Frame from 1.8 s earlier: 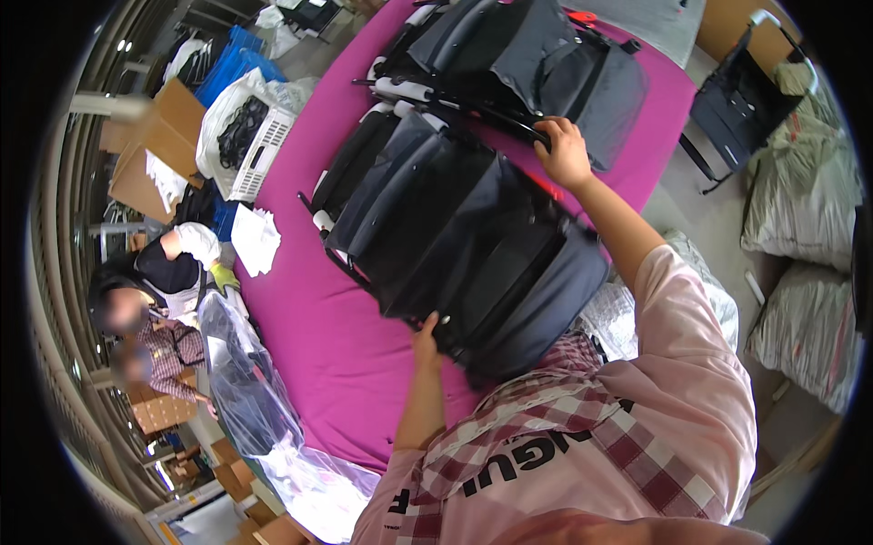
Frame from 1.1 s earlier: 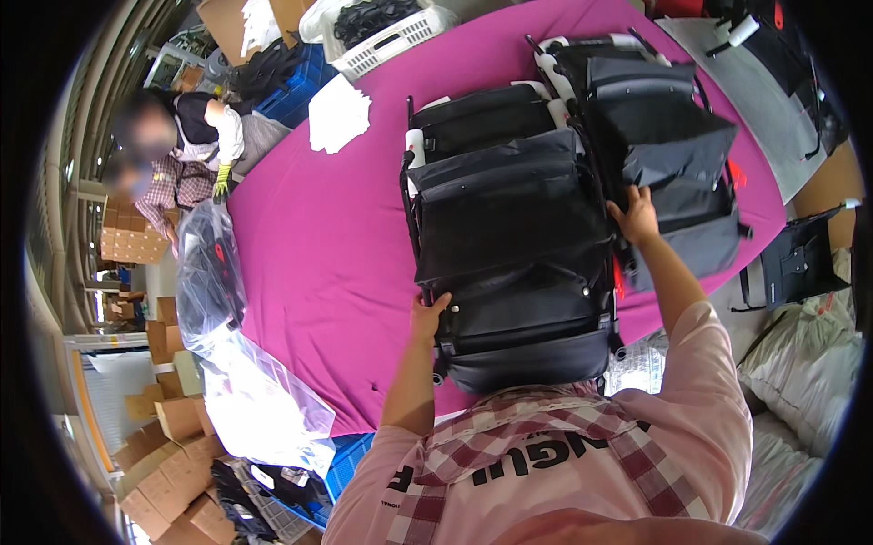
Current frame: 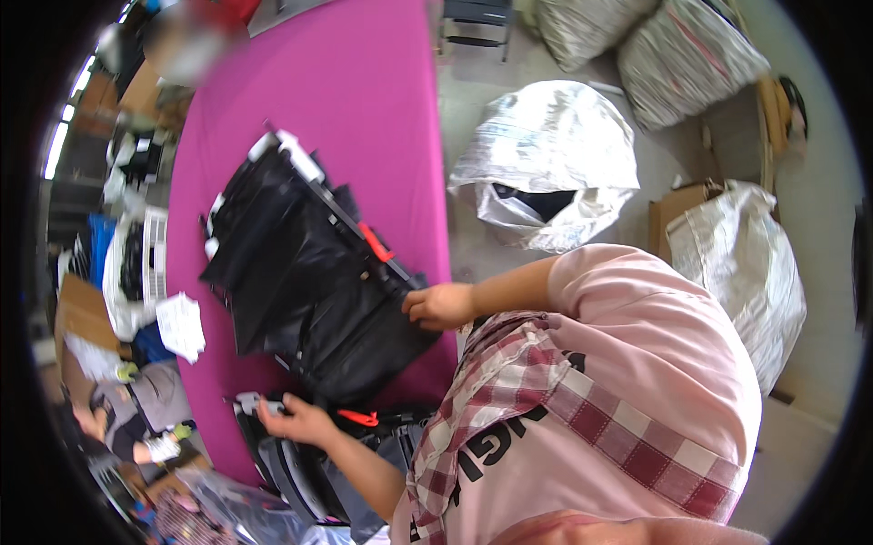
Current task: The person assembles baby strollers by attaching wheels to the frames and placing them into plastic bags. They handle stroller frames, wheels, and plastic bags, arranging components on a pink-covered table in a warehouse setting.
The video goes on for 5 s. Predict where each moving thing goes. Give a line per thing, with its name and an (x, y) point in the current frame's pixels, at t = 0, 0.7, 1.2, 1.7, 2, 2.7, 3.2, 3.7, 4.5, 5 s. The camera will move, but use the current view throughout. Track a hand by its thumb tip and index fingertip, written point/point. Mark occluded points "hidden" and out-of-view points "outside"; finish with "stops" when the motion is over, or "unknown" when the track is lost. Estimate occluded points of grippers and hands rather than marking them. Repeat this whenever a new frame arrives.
folded black stroller frame: (311, 279) (293, 163) (293, 163) (293, 163) (293, 163) (293, 163) (293, 163) (293, 163) (293, 163) hidden
mostly empty white woven sack: (548, 163) (548, 163) (552, 173) (564, 178) (560, 178) (549, 168) (571, 191) (607, 305) (621, 305) (621, 305)
left hand: (283, 398)/(261, 400) (491, 204)/(471, 177) (477, 179)/(456, 156) (502, 197)/(480, 162) (515, 177)/(475, 169) (498, 130)/(490, 133) (593, 167)/(577, 170) (704, 302)/(694, 291) (554, 141)/(551, 143) (545, 103)/(540, 105)
right hand: (428, 329)/(413, 320) (643, 230)/(650, 233) (619, 221)/(629, 234) (645, 212)/(634, 220) (627, 226)/(625, 229) (617, 231)/(615, 234) (621, 318)/(617, 312) (591, 419)/(592, 414) (638, 295)/(630, 300) (616, 242)/(613, 249)

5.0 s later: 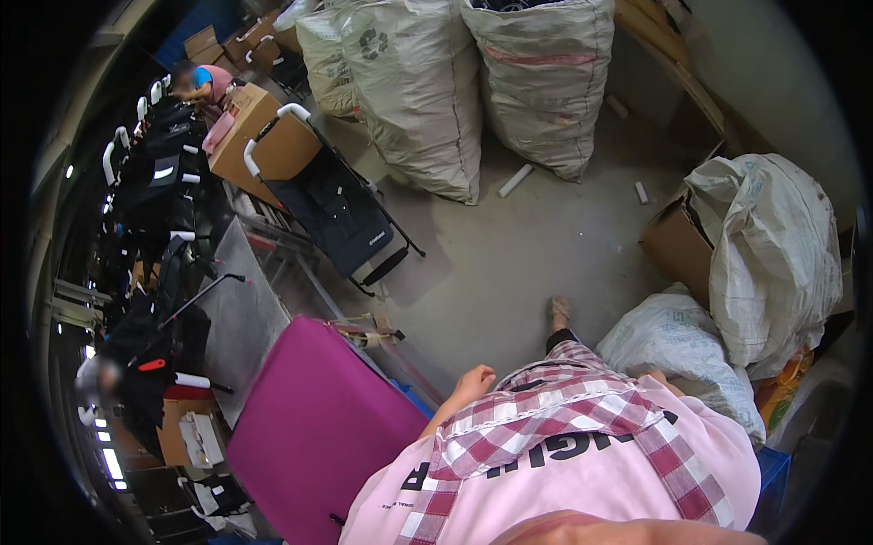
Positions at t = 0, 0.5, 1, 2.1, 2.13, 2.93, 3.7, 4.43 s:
large white sack full of wheels: (542, 79) (542, 79) (542, 79) (541, 45) (543, 45) (538, 58) (541, 62) (511, 76)
left hand: (493, 376)/(490, 372) (480, 248)/(478, 248) (440, 150)/(438, 153) (464, 49)/(462, 51) (463, 50)/(462, 51) (452, 58)/(456, 60) (464, 72)/(453, 74) (416, 136)/(415, 134)
right hand: (637, 377)/(638, 380) (588, 176)/(588, 182) (601, 172)/(603, 178) (620, 41)/(620, 46) (621, 43)/(622, 47) (620, 68)/(617, 71) (616, 83)/(616, 87) (578, 146)/(579, 150)

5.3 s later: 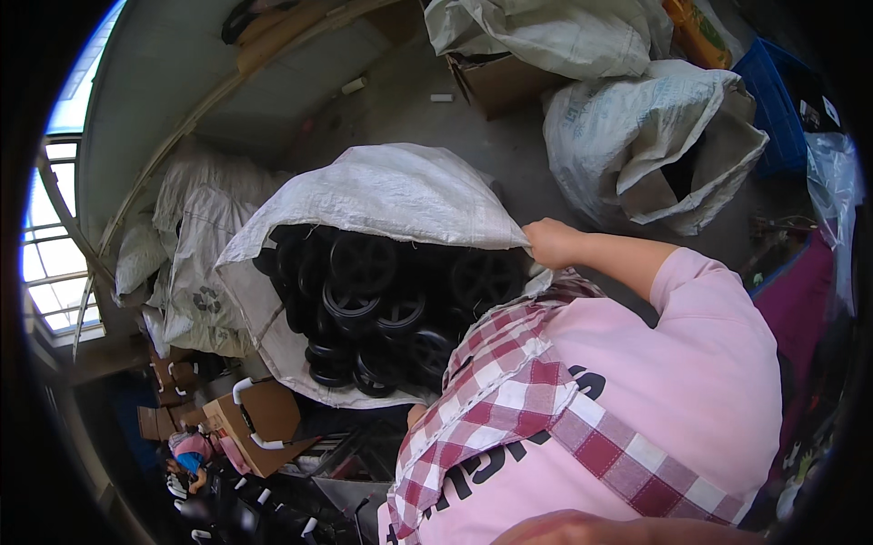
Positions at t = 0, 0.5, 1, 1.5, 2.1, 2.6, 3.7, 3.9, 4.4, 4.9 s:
large white sack full of wheels: (382, 279) (450, 313) (527, 327) (611, 340) (618, 343) (643, 343) (704, 360) stops
left hand: (436, 411)/(432, 411) (520, 429)/(516, 428) (608, 426)/(603, 427) (683, 393)/(678, 392) (704, 380)/(694, 392) (788, 390)/(775, 398) (810, 299)/(806, 302) (821, 302)/(817, 306) (822, 320)/(818, 324) (823, 324)/(821, 326)
right hand: (537, 247)/(530, 246) (622, 251)/(614, 248) (679, 215)/(669, 216) (714, 186)/(702, 189) (696, 168)/(685, 167) (670, 167)/(660, 173) (732, 238)/(729, 226) (751, 303)/(748, 295) (736, 381)/(731, 382) (743, 455)/(726, 479)

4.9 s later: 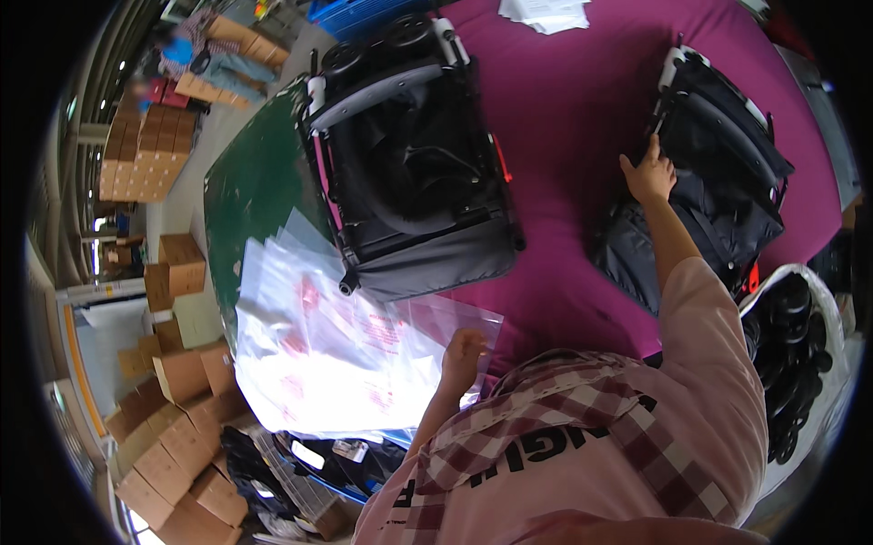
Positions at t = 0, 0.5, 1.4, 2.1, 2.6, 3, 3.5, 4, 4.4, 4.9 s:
folded black stroller frame: (698, 188) (689, 198) (652, 204) stops
black stroller canopy with tag: hidden hidden (380, 455) (380, 455) (380, 455) (380, 455) (381, 444) (390, 437) (365, 452) (286, 499)
black stroller canopy with tag: hidden hidden (326, 446) (326, 446) (326, 446) (326, 446) (338, 434) (359, 434) (335, 443) (261, 480)
left hand: (476, 343)/(479, 339) (462, 356)/(465, 353) (456, 405)/(452, 394) (451, 450)/(446, 443) (388, 460)/(385, 457) (366, 461)/(357, 465) (349, 458)/(345, 468) (383, 451)/(388, 454) (366, 461)/(370, 466) (329, 514)/(325, 515)
right hand: (625, 163)/(656, 138) (610, 211)/(636, 181) (506, 345)/(488, 329) (418, 407)/(404, 406) (365, 394)/(337, 379) (365, 395)/(332, 386) (361, 401)/(329, 393) (362, 401)/(330, 392) (362, 398)/(332, 390) (351, 425)/(342, 411)

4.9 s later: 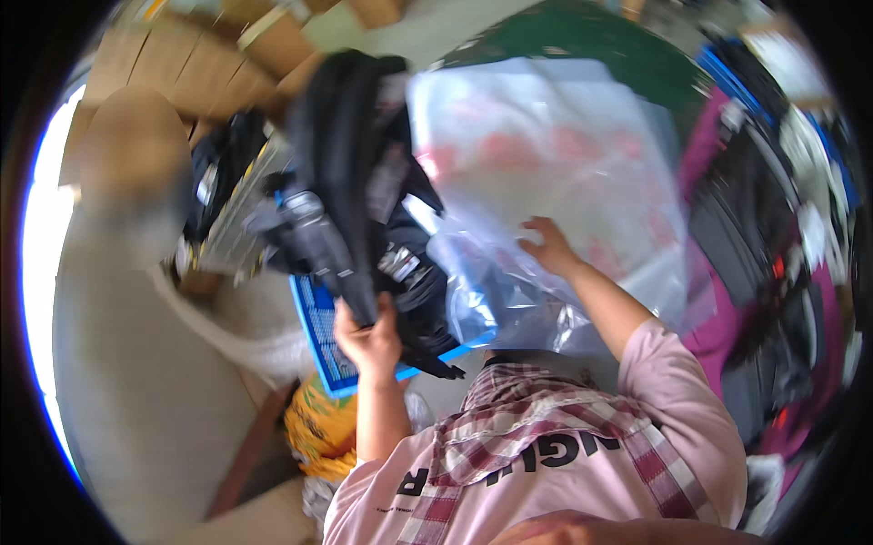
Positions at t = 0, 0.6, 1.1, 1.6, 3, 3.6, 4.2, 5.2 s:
black stroller canopy with tag: (334, 211) (761, 209) (715, 234) (737, 242) (737, 242) (737, 242) (702, 242) (753, 236)
black stroller canopy with tag: (352, 150) (789, 231) (766, 354) hidden (758, 357) (783, 328) (794, 331) (794, 331)
left hand: (385, 300)/(376, 295) (705, 300)/(721, 299) (647, 252)/(660, 238) (745, 286)/(751, 259) (768, 336)/(767, 311) (769, 313)/(782, 295) (636, 241)/(606, 219) (721, 217)/(726, 193)
right hand: (519, 248)/(525, 228) (817, 344)/(802, 297) (772, 401)/(774, 395) (810, 435)/(813, 427) (780, 390)/(785, 395) (811, 349)/(819, 345) (755, 276)/(754, 278) (756, 289)/(771, 277)

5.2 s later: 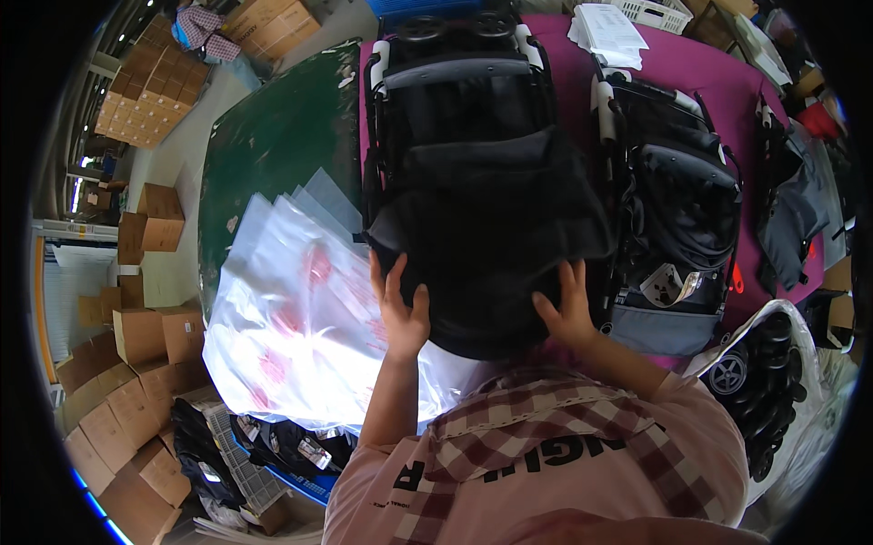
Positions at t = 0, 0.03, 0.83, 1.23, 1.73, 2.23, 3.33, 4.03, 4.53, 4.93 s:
black stroller canopy with tag: (480, 245) (481, 236) (464, 143) (490, 158) stops
black stroller wheel assembly: hidden hidden hidden hidden (702, 415) (722, 400) (648, 373) (483, 358) (497, 315) (452, 105)
black stroller wheel assembly: hidden hidden hidden hidden hidden (772, 426) (775, 414) (729, 374) (715, 188) (727, 204)
left hand: (414, 286)/(397, 255) (419, 283)/(407, 253) (402, 210)/(370, 193) (415, 239)/(410, 220) (399, 274)/(398, 257) (587, 312)/(596, 290) (647, 378)/(654, 347) (468, 361)/(449, 325) (471, 322)/(443, 283) (436, 117)/(437, 111)
right hand: (539, 290)/(559, 243) (539, 289)/(556, 243) (552, 208)/(564, 175) (584, 365)/(594, 345) (681, 417)/(698, 406) (728, 411)/(739, 391) (775, 422)/(783, 417) (737, 378)/(757, 363) (727, 197)/(717, 190) (728, 215)/(724, 203)

